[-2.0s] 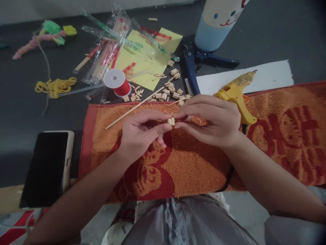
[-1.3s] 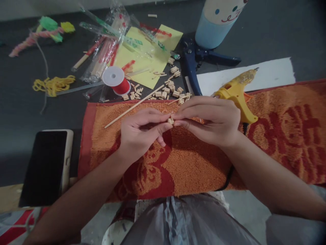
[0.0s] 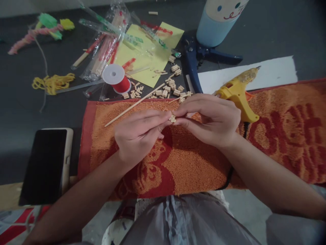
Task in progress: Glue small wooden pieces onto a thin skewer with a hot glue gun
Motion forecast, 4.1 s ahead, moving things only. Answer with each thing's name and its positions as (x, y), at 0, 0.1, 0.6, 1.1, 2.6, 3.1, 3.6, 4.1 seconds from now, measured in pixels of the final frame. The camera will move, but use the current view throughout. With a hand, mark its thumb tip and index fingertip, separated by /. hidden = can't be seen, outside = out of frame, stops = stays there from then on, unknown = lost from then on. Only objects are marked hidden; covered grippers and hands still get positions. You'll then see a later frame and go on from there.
left hand: (168, 120)/(177, 118) (169, 119)/(176, 119) (168, 119)/(175, 116) (172, 121)/(178, 119) (168, 118)/(173, 116) (171, 121)/(175, 114) (167, 118)/(168, 112) (171, 114)/(170, 112)
right hand: (172, 125)/(174, 120) (173, 124)/(173, 119) (174, 123)/(174, 119) (177, 120)/(176, 121) (177, 114)/(174, 122) (176, 114)/(175, 120) (171, 120)/(168, 113) (175, 117)/(171, 114)

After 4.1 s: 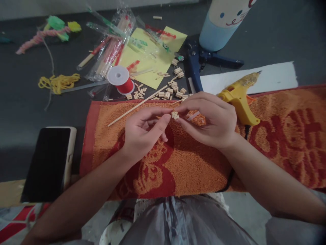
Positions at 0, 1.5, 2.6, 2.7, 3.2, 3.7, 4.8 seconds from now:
small cluster of glued wooden pieces: (175, 115) (166, 110) (166, 110) (164, 108) (154, 101) stops
yellow hot glue gun: (238, 95) (238, 95) (250, 87) (257, 85) (223, 94) (211, 105) (211, 105)
left hand: (174, 116)/(173, 114) (168, 110)/(163, 113) (167, 109)/(162, 111) (166, 108)/(160, 110) (153, 103)/(153, 107) (154, 102)/(154, 102) (154, 103)/(155, 102)
right hand: (177, 118)/(174, 115) (182, 111)/(182, 116) (246, 94)/(246, 96) (262, 83)/(247, 97) (233, 98)/(201, 115) (217, 109)/(201, 128) (214, 110)/(200, 127)

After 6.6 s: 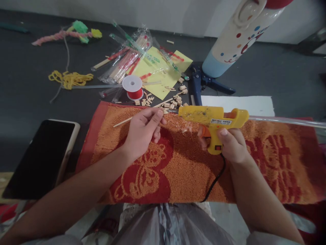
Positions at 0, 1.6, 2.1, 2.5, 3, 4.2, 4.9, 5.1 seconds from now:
small cluster of glued wooden pieces: (164, 111) (161, 108) (179, 128) (180, 131) (181, 147) (178, 138) (171, 116) (172, 116)
yellow hot glue gun: (214, 122) (233, 113) (233, 118) stops
small wooden piece: hidden hidden hidden hidden (156, 94) (161, 100) (177, 118) (178, 115)
left hand: (165, 109)/(164, 116) (164, 108)/(160, 116) (178, 130)/(177, 130) (179, 132)/(178, 133) (184, 147)/(180, 148) (178, 138)/(178, 138) (173, 116)/(168, 119) (174, 116)/(170, 120)
right hand: (219, 130)/(202, 138) (218, 125)/(222, 125) (225, 128)/(237, 122) (226, 113)/(226, 114) (158, 97)/(153, 97) (160, 99)/(160, 98) (178, 121)/(179, 117) (178, 120)/(180, 115)

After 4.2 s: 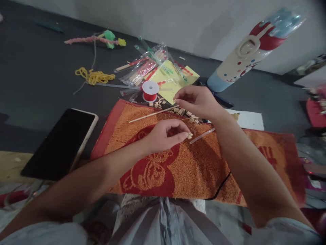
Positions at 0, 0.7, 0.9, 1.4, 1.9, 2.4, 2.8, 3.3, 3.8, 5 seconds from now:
small cluster of glued wooden pieces: (190, 135) (186, 116) (186, 116) (187, 118) (188, 120) (188, 120) (188, 120) (188, 122) (190, 125) (190, 125)
small wooden piece: (176, 103) (191, 118) (191, 116) (190, 118) hidden hidden hidden hidden hidden hidden
left hand: (191, 135)/(189, 136) (189, 116)/(182, 120) (190, 116)/(183, 120) (189, 116)/(184, 121) (189, 121)/(181, 123) (187, 121)/(183, 120) (189, 123)/(189, 117) (187, 124)/(193, 120) (187, 127)/(200, 122) (188, 125)/(195, 124)
right hand: (175, 102)/(174, 102) (191, 121)/(193, 117) (191, 120)/(194, 116) (192, 121)/(191, 119) (191, 120)/(191, 121) (191, 120)/(192, 118) (190, 121)/(191, 120) (189, 123)/(189, 123) (189, 126)/(190, 127) (190, 126)/(190, 124)

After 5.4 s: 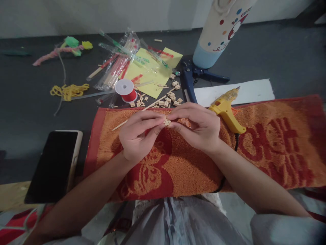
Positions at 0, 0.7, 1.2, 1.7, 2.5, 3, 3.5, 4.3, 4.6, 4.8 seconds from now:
small cluster of glued wooden pieces: (167, 122) (167, 118) (168, 121) (167, 119) (168, 118) (168, 118) (166, 114) (167, 116) (170, 113) (166, 116)
left hand: (165, 123)/(168, 121) (167, 122)/(167, 120) (164, 124)/(171, 121) (165, 124)/(169, 120) (165, 123)/(166, 121) (166, 122)/(167, 121) (162, 117)/(163, 118) (170, 121)/(162, 123) (174, 124)/(169, 120) (173, 124)/(170, 125)
right hand: (167, 124)/(165, 122) (174, 122)/(167, 117) (170, 123)/(168, 122) (171, 121)/(166, 121) (169, 123)/(166, 118) (169, 122)/(167, 118) (167, 119)/(168, 115) (166, 118)/(166, 115) (169, 115)/(169, 112) (166, 119)/(167, 115)

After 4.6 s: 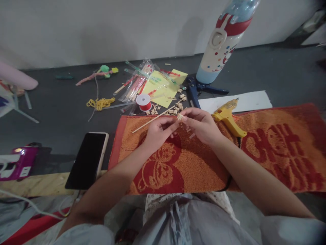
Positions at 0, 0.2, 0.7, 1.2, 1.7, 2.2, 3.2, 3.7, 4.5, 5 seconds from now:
small cluster of glued wooden pieces: (180, 117) (177, 119) (184, 116) (182, 118) (181, 123) stops
left hand: (184, 125)/(180, 124) (183, 125)/(180, 127) (178, 123)/(172, 126) (171, 118)/(164, 119) (178, 125)/(179, 122) (178, 128)/(181, 126) (178, 125)/(180, 122) (179, 128)/(182, 127) (181, 127)/(180, 125) (179, 126)/(179, 123)
right hand: (180, 118)/(180, 117) (178, 121)/(178, 119) (183, 117)/(184, 116) (183, 121)/(183, 119) (182, 124)/(182, 124) (183, 126)/(182, 127) (181, 126)/(179, 125) (183, 126)/(180, 128) (186, 115)/(189, 119) (191, 113)/(190, 112)

